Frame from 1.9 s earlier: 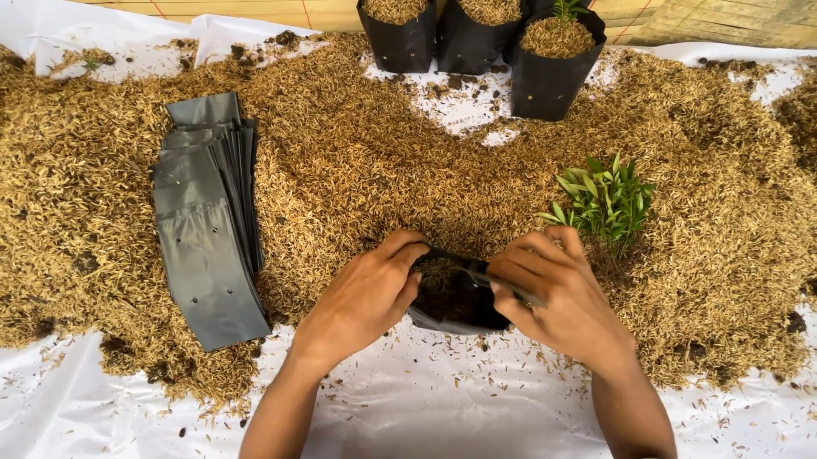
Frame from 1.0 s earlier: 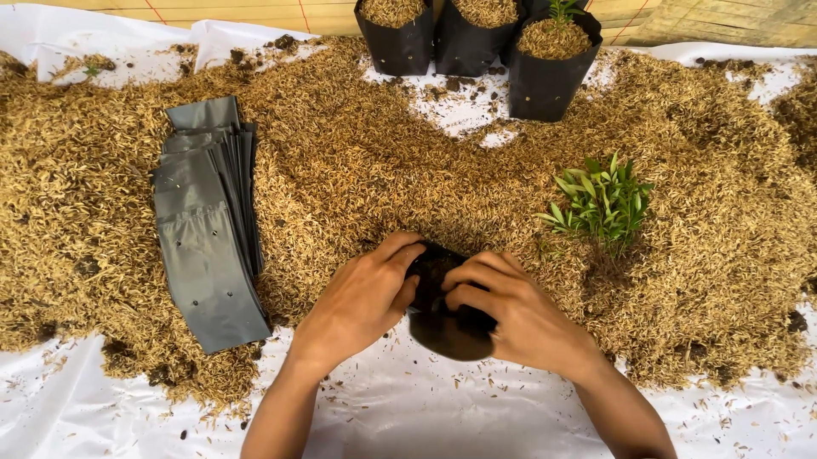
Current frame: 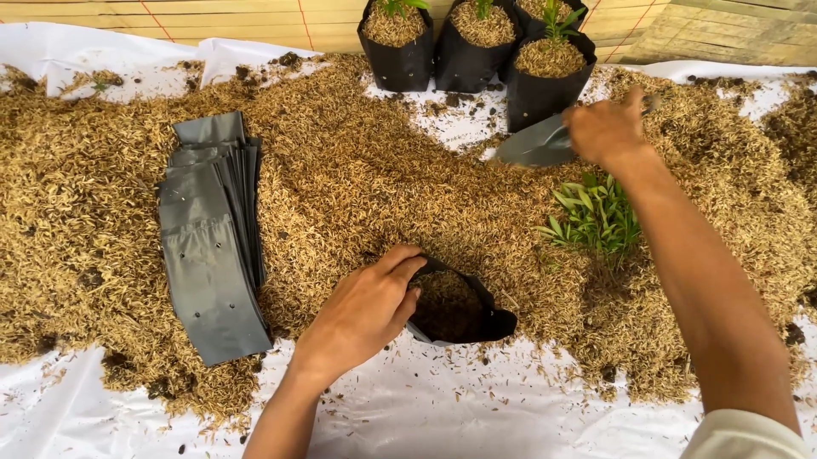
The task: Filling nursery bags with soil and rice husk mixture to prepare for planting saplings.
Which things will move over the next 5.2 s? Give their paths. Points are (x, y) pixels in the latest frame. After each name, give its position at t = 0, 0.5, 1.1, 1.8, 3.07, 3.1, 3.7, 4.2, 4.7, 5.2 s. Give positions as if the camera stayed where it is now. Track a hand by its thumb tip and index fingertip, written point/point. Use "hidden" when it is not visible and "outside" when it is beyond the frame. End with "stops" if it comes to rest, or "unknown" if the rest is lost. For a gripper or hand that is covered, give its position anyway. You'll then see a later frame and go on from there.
dark gray hand trowel: (559, 138) (503, 151) (521, 203) (525, 273) (506, 158) (506, 158) (517, 190) (515, 266) (572, 246) (510, 310)
left hand: (407, 289)/(413, 261) (406, 290)/(414, 270) (412, 295)/(420, 262) (415, 295)/(421, 260) (407, 297)/(424, 261) (407, 297)/(424, 261) (408, 288)/(423, 260) (423, 285)/(422, 263) (428, 292)/(429, 259) (413, 293)/(427, 263)
right hand: (570, 138)/(577, 135) (507, 146)/(508, 161) (537, 190)/(527, 187) (517, 242)/(536, 213) (509, 152)/(508, 156) (510, 153)/(509, 155) (533, 178)/(525, 173) (510, 240)/(547, 239) (567, 255)/(587, 238) (491, 311)/(491, 307)

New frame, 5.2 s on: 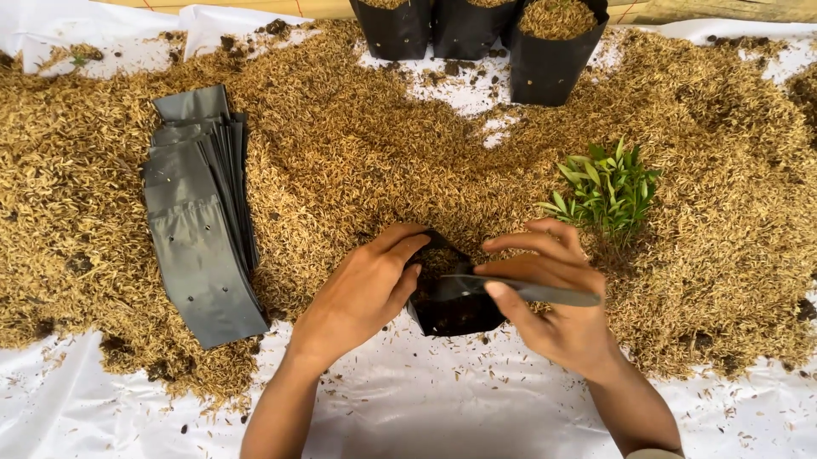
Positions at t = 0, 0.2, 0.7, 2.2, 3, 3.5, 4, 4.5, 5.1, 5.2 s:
dark gray hand trowel: (504, 286) (485, 280) (478, 276) (471, 306) (551, 273) (502, 101) (458, 121) (471, 118) (507, 161) (512, 186)
right hand: (484, 287)/(484, 283) (470, 282)/(469, 272) (470, 273)/(464, 264) (473, 305)/(462, 294) (524, 289)/(522, 283) (528, 129)/(538, 105) (478, 134)/(468, 120) (500, 120)/(499, 116) (545, 163)/(537, 154) (549, 185)/(541, 176)

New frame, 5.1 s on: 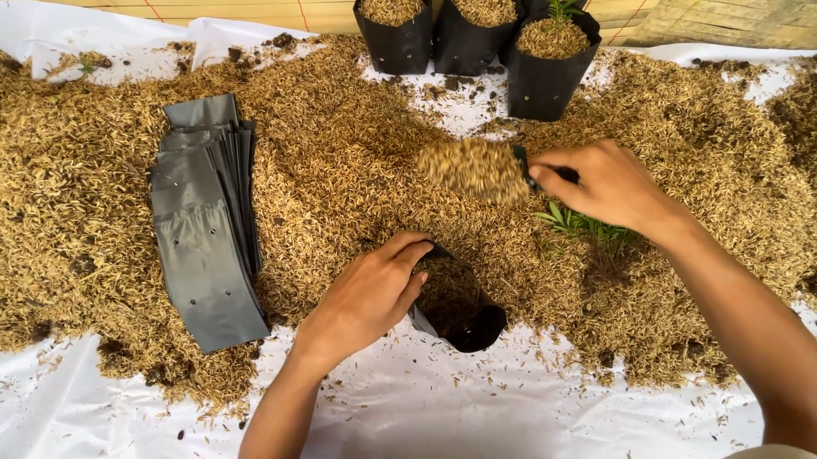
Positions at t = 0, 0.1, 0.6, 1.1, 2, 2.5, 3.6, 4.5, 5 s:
dark gray hand trowel: (508, 171) (513, 195) (530, 267) (540, 278) (564, 302) (501, 306) (496, 301) (500, 322) (495, 299)
open black plastic nursery bag: (453, 300) (453, 299) (458, 315) (461, 304) (466, 313) (464, 303) (460, 302) stops
left hand: (413, 275)/(422, 251) (417, 273)/(422, 244) (414, 277)/(421, 251) (415, 281)/(427, 248) (441, 282)/(472, 262) (422, 276)/(456, 253) (418, 268)/(447, 247) (413, 275)/(440, 249) (411, 274)/(439, 246)
right hand: (545, 173)/(537, 165) (549, 195)/(541, 186) (574, 264)/(571, 252) (595, 284)/(593, 238) (537, 303)/(539, 277) (487, 301)/(483, 299) (486, 295)/(481, 291) (504, 326)/(499, 313) (495, 303)/(485, 286)

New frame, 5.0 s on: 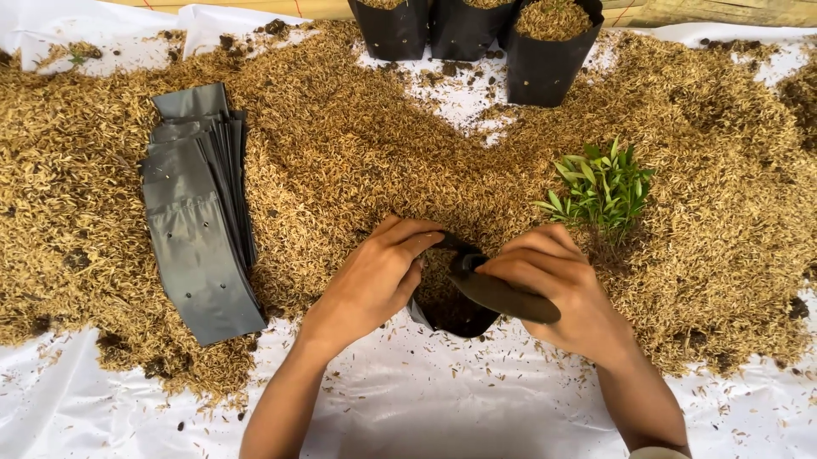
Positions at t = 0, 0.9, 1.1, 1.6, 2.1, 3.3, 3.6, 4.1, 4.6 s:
dark gray hand trowel: (492, 289) (528, 67) (509, 94) (473, 125) (446, 106) (515, 245) (528, 257) (554, 112) (448, 124)
open black plastic nursery bag: (453, 291) (452, 288) (450, 291) (448, 290) (448, 291) (464, 309) (460, 298) stops
left hand: (407, 266)/(435, 236) (410, 266)/(436, 239) (406, 265)/(432, 237) (405, 266)/(431, 238) (405, 268)/(430, 243) (412, 317)/(412, 305) (406, 324)/(408, 312) (397, 314)/(419, 284) (398, 315)/(413, 290)
right hand: (491, 294)/(481, 277) (552, 86)/(531, 91) (541, 124)/(548, 103) (494, 144)/(483, 131) (471, 105)/(469, 97) (548, 234)/(575, 245) (546, 231)/(584, 228) (574, 109)/(585, 110) (463, 121)/(457, 119)

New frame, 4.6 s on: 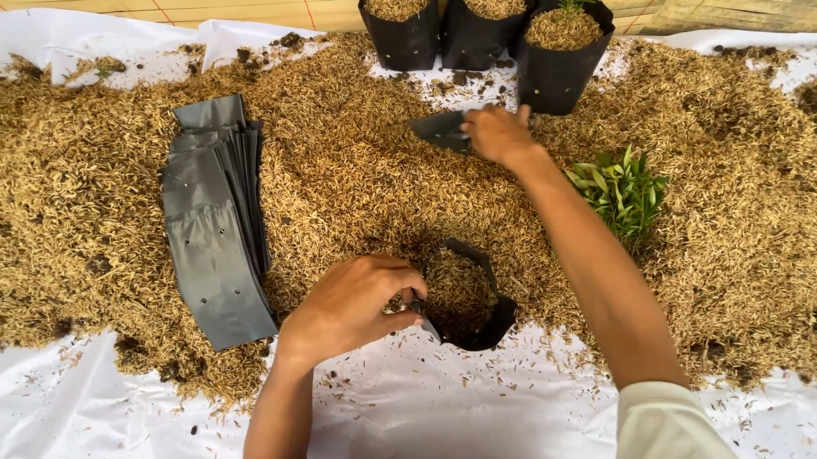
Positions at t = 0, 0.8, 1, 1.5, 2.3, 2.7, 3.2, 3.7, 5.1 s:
dark gray hand trowel: (457, 130) (468, 97) (481, 106) (525, 222) (647, 211) (530, 276) (510, 302) (514, 281) (504, 277)
open black plastic nursery bag: (463, 297) (461, 292) (462, 294) (469, 313) (466, 293) (467, 298) (468, 299) (468, 299) (463, 293)
left hand: (407, 318)/(422, 293) (404, 315)/(430, 305) (408, 319)/(423, 310) (409, 312)/(418, 304) (432, 282)/(438, 269) (426, 267)/(436, 251) (442, 279)/(443, 262) (432, 323)/(422, 307) (461, 330)/(416, 241)
right hand: (471, 127)/(466, 126) (487, 94)/(485, 98) (503, 96)/(504, 105) (538, 211)/(544, 207) (619, 221)/(635, 197) (513, 277)/(504, 257) (512, 310)/(502, 297) (509, 285)/(502, 268) (498, 274)/(489, 267)

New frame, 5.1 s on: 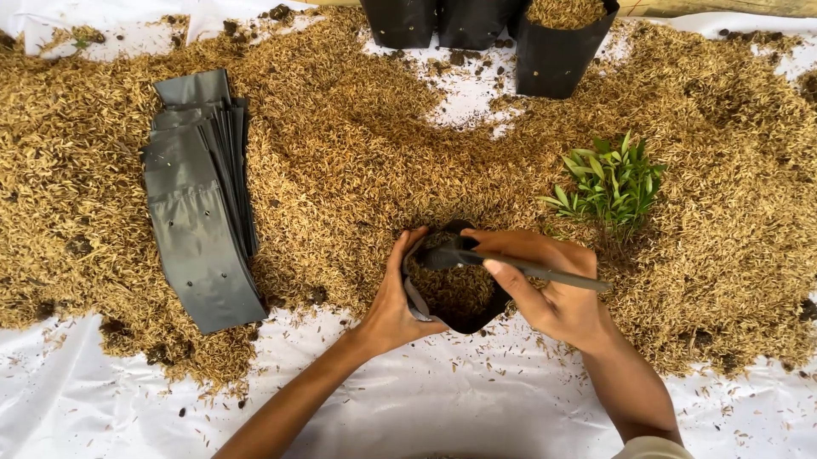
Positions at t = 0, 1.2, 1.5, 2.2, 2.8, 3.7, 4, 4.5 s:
dark gray hand trowel: (498, 263) (516, 293) (507, 296) (498, 269) (507, 208) (429, 97) (423, 96) (493, 96)
right hand: (492, 260)/(483, 253) (522, 309)/(507, 289) (508, 298)/(497, 295) (505, 270)/(498, 270) (483, 234)/(463, 202) (459, 105)/(449, 95) (447, 102)/(438, 90) (525, 90)/(522, 80)

